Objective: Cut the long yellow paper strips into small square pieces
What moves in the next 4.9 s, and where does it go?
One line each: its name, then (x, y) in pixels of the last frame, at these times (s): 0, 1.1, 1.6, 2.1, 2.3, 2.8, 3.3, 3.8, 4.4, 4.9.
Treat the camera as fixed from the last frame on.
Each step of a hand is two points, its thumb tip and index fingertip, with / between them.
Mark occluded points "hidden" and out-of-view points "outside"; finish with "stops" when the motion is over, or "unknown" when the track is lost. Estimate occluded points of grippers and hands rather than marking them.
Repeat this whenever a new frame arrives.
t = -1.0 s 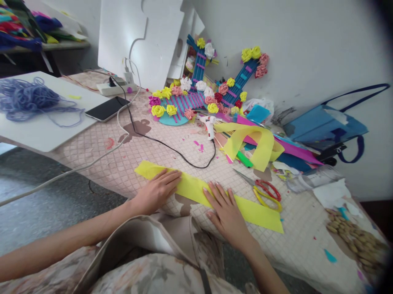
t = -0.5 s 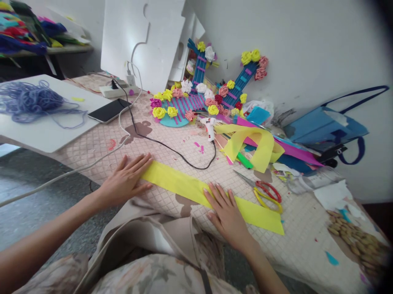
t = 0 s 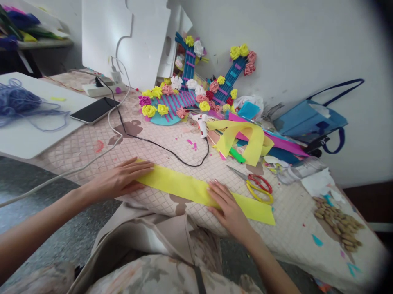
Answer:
long yellow paper strip: (198, 190) (198, 185) (194, 183) stops
left hand: (143, 185)/(156, 170) (139, 170)/(144, 167) unknown
right hand: (210, 207)/(207, 190) (230, 208)/(223, 202) (232, 186)/(233, 190) (232, 187)/(231, 188) stops

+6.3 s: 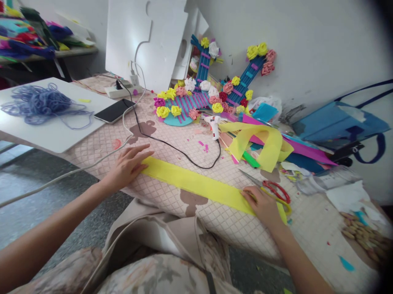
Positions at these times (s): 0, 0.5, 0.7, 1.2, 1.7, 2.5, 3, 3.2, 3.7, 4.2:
left hand: (146, 164)/(155, 154) (142, 166)/(162, 162) (143, 165)/(160, 159) (144, 166)/(160, 158) (144, 166)/(155, 155) (174, 197)/(185, 181) (166, 178)/(169, 164) (191, 184)/(198, 179) (176, 192)/(179, 169) (142, 162)/(146, 155)
right hand: (245, 194)/(244, 192) (244, 194)/(244, 193) (244, 194)/(244, 193) (239, 190)/(234, 181) (196, 209)/(198, 179) stops

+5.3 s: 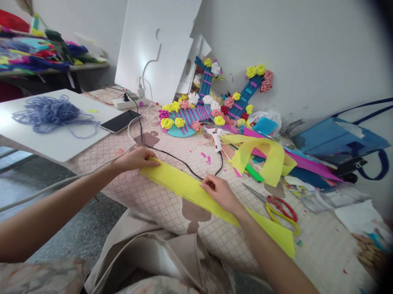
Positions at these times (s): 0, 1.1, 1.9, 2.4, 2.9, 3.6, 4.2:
left hand: (159, 165)/(156, 167) (157, 158)/(154, 156) (152, 164)/(159, 159) (155, 162)/(158, 157) (197, 199)/(206, 193) (155, 173)/(156, 158) (193, 187)/(198, 181)

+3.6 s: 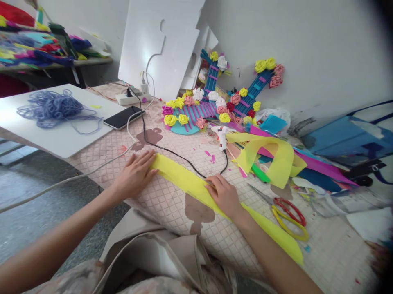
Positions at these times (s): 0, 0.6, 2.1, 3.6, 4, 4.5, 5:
long yellow paper strip: (204, 190) (204, 191) (226, 204) (234, 187) (252, 172) (256, 197) (236, 171)
left hand: (158, 171)/(159, 156) (196, 187)/(202, 180) (183, 196)/(196, 177) (224, 184)/(229, 189) (264, 184)/(260, 181) (272, 200)/(262, 191) (236, 173)/(227, 173)
right hand: (208, 186)/(206, 183) (208, 185)/(206, 183) (239, 231)/(242, 203) (243, 194)/(243, 194) (280, 182)/(255, 181) (278, 159)/(275, 149) (309, 167)/(312, 163)

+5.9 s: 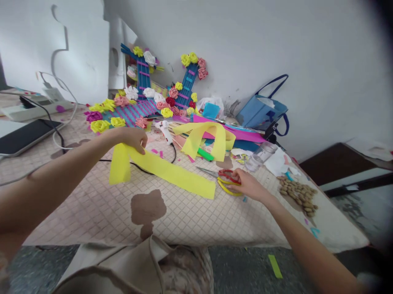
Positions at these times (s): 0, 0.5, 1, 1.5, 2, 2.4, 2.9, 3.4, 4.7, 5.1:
long yellow paper strip: (154, 164) (158, 160) (159, 161) (156, 161) (154, 159) (158, 160) (153, 166) (143, 176) stops
scissors with red and yellow handles: (222, 177) (225, 179) (238, 182) (214, 179) (204, 179) (213, 179) (218, 177) (224, 178) (245, 203) (245, 200)
left hand: (144, 150)/(144, 147) (205, 202)/(211, 200) (202, 205)/(212, 196) (181, 182)/(186, 183) (175, 180)/(181, 179) (154, 163)/(159, 152) (104, 146)/(110, 145) (127, 174)/(144, 165) (209, 193)/(220, 193) (211, 192)/(221, 191)
right hand: (229, 187)/(232, 179) (231, 185)/(233, 180) (237, 189)/(237, 185) (212, 185)/(215, 178) (208, 185)/(210, 178) (215, 183)/(215, 175) (219, 181)/(220, 173) (221, 183)/(224, 174) (244, 211)/(243, 199) (245, 207)/(244, 196)

